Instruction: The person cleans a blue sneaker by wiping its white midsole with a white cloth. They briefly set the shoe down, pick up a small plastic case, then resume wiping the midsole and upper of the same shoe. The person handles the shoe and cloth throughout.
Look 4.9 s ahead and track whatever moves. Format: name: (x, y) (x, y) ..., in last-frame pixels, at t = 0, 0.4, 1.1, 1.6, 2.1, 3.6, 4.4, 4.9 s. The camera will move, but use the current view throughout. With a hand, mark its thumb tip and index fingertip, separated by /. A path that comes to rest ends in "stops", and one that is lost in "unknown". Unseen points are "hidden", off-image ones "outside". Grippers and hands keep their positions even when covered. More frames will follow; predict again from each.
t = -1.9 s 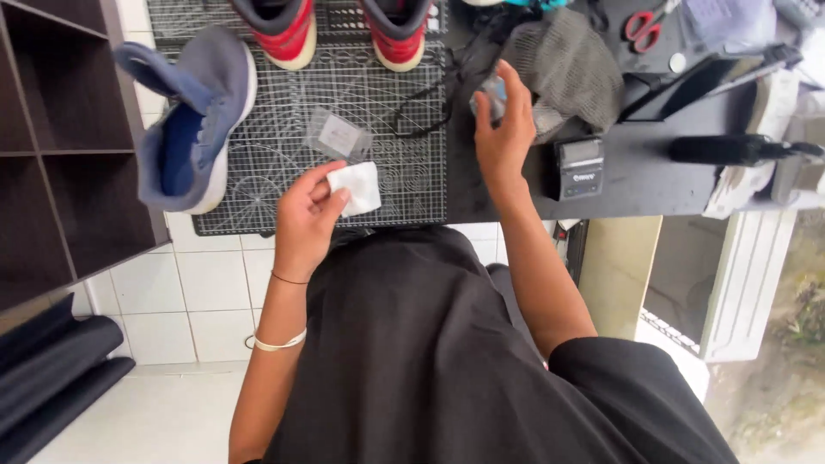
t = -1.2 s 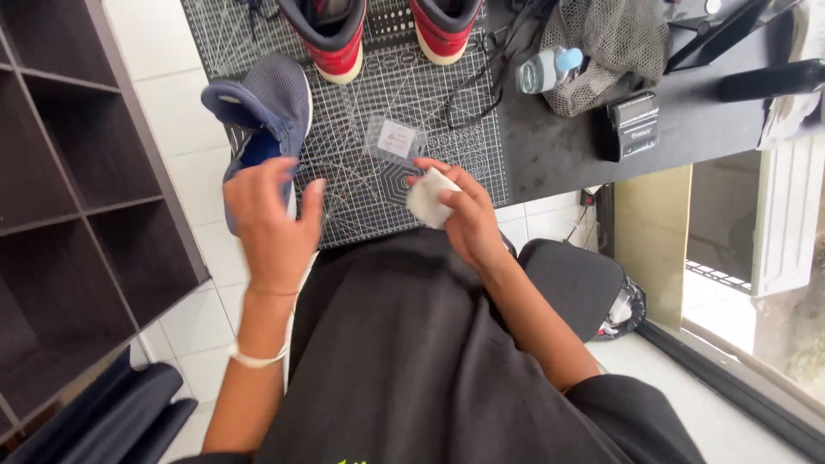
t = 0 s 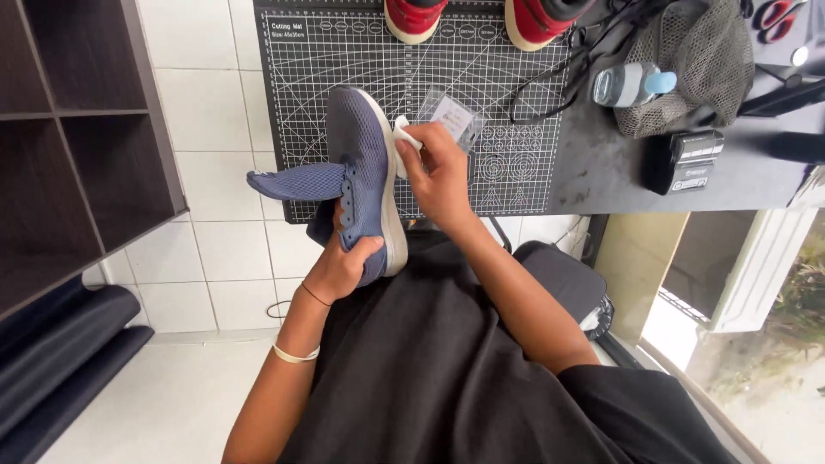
blue sneaker with white sole: (366, 183) (358, 163) (363, 167) (365, 166) (363, 171) (370, 169) stops
small white cloth: (405, 139) (383, 83) (378, 71) (389, 80) (365, 65) (399, 113) (371, 70) (405, 156)
left hand: (380, 228)/(366, 186) (374, 215)/(378, 179) (375, 226)/(384, 196) (373, 225)/(382, 182) (372, 226)/(377, 215) (380, 226)/(376, 194) (376, 231)/(378, 204) (375, 227)/(376, 202)
right hand: (401, 138)/(398, 132) (381, 89)/(373, 88) (377, 77)/(372, 73) (388, 85)/(385, 86) (367, 70)/(362, 69) (414, 127)/(399, 114) (373, 75)/(368, 76) (407, 160)/(399, 157)

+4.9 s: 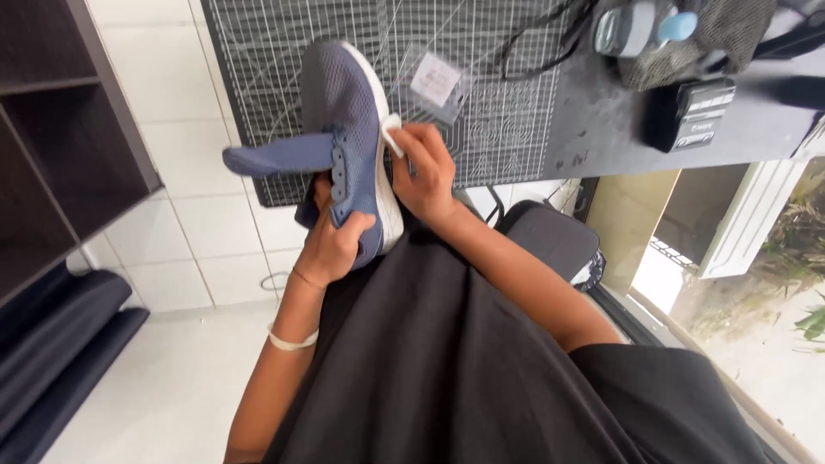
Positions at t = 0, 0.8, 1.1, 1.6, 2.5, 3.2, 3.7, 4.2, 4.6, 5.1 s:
blue sneaker with white sole: (352, 151) (350, 152) (353, 153) (344, 222) stops
small white cloth: (391, 134) (392, 114) (392, 129) (378, 149) (358, 228) (357, 212) (369, 173) (363, 194) (367, 191) (360, 218)
left hand: (362, 213)/(362, 184) (359, 207)/(363, 182) (351, 206)/(356, 185) (326, 233)/(338, 225) (319, 223)/(333, 217) (322, 219)/(333, 213) (319, 221)/(330, 218) (334, 220)/(347, 217) (326, 215)/(339, 209) (327, 216)/(340, 211)
right hand: (393, 139)/(384, 136) (394, 119)/(386, 117) (396, 135)/(387, 131) (383, 153)/(373, 154) (377, 230)/(358, 233) (374, 215)/(359, 218) (377, 178)/(365, 177) (385, 196)/(368, 198) (389, 186)/(368, 193) (385, 213)/(365, 224)

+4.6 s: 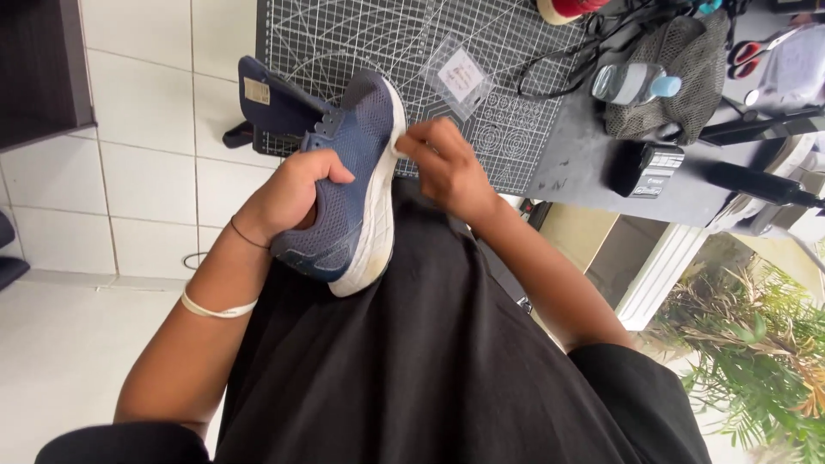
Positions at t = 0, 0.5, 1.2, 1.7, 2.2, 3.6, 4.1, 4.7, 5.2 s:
small white cloth: (397, 146) (388, 168) (397, 162) (386, 177) (378, 186) (373, 188) (372, 179) (367, 187) (361, 222)
left hand: (339, 165)/(349, 166) (339, 168)/(348, 168) (331, 174)/(342, 171) (330, 174)/(341, 174) (348, 171)/(354, 181) (340, 179)/(347, 182) stops
right hand: (422, 145)/(397, 148) (414, 168)/(390, 176) (412, 170)/(393, 167) (396, 175)/(378, 180) (394, 183)/(370, 190) (399, 184)/(369, 195) (398, 171)/(363, 181) (394, 182)/(361, 188) (386, 214)/(348, 227)

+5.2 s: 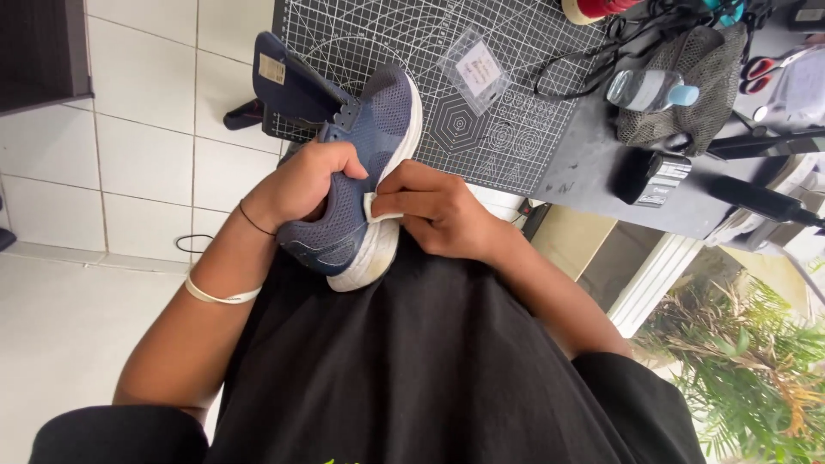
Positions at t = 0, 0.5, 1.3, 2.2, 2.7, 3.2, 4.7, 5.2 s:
small white cloth: (375, 209) (392, 153) (366, 201) (381, 162) (385, 175) (382, 162) (344, 260) (369, 244)
right hand: (400, 202)/(363, 212) (418, 151)/(387, 155) (383, 191)/(356, 206) (408, 156)/(378, 162) (412, 173)/(381, 178) (408, 158)/(380, 164) (397, 285)/(350, 260) (405, 260)/(372, 245)

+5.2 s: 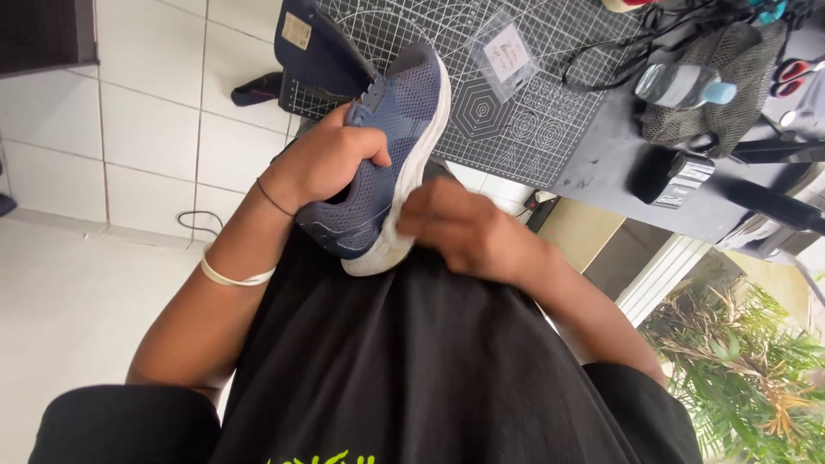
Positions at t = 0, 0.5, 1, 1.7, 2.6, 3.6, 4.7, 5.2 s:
blue sneaker with white sole: (384, 155) (378, 69) (388, 29) (392, 29) (422, 35) (388, 47) (429, 7) (418, 4)
small white cloth: (396, 228) (527, 132) (468, 95) (462, 66) (462, 72) (469, 128) (493, 92) (489, 115)
left hand: (384, 152)/(382, 138) (404, 103)/(378, 58) (418, 97)/(408, 61) (421, 90)/(421, 48) (441, 77)/(443, 48) (397, 98)/(387, 56) (462, 81)/(452, 62) (451, 84)/(447, 60)
right hand: (434, 246)/(396, 229) (526, 145)/(520, 142) (474, 106)/(468, 97) (478, 74)/(458, 74) (480, 76)/(466, 78) (475, 130)/(467, 126) (497, 104)/(493, 95) (491, 126)/(488, 116)

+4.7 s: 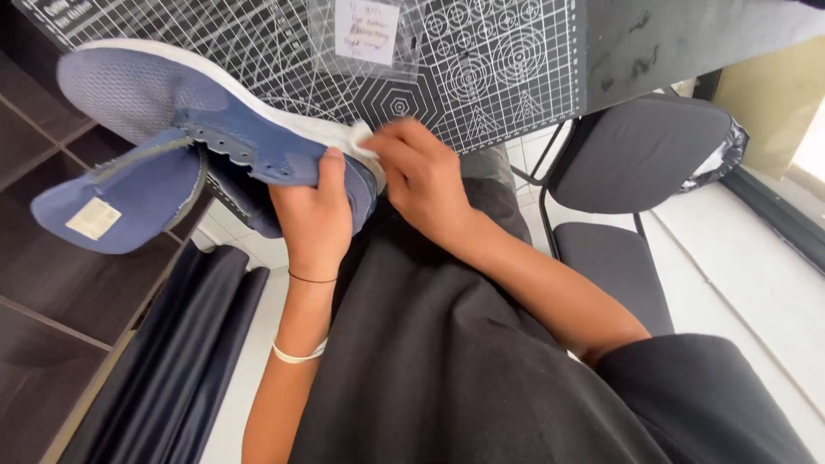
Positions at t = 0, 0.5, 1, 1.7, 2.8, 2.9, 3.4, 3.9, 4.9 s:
blue sneaker with white sole: (226, 129) (223, 127) (234, 133) (215, 154) (206, 137) (217, 134) (220, 136) (212, 130) (235, 182)
small white cloth: (362, 139) (385, 156) (361, 134) (311, 132) (369, 148) (359, 132) (368, 142) (374, 157) (443, 151)
left hand: (327, 149)/(311, 129) (325, 153)/(307, 128) (325, 156)/(304, 129) (320, 176)/(292, 156) (318, 155)/(284, 129) (314, 155)/(282, 127) (320, 161)/(292, 135) (320, 157)/(290, 128) (373, 206)/(323, 213)
right hand: (379, 144)/(362, 145) (398, 163)/(383, 161) (381, 142)/(356, 139) (339, 125)/(314, 139) (368, 157)/(369, 155) (361, 138)/(360, 136) (376, 158)/(364, 156) (384, 171)/(368, 174) (449, 150)/(441, 140)

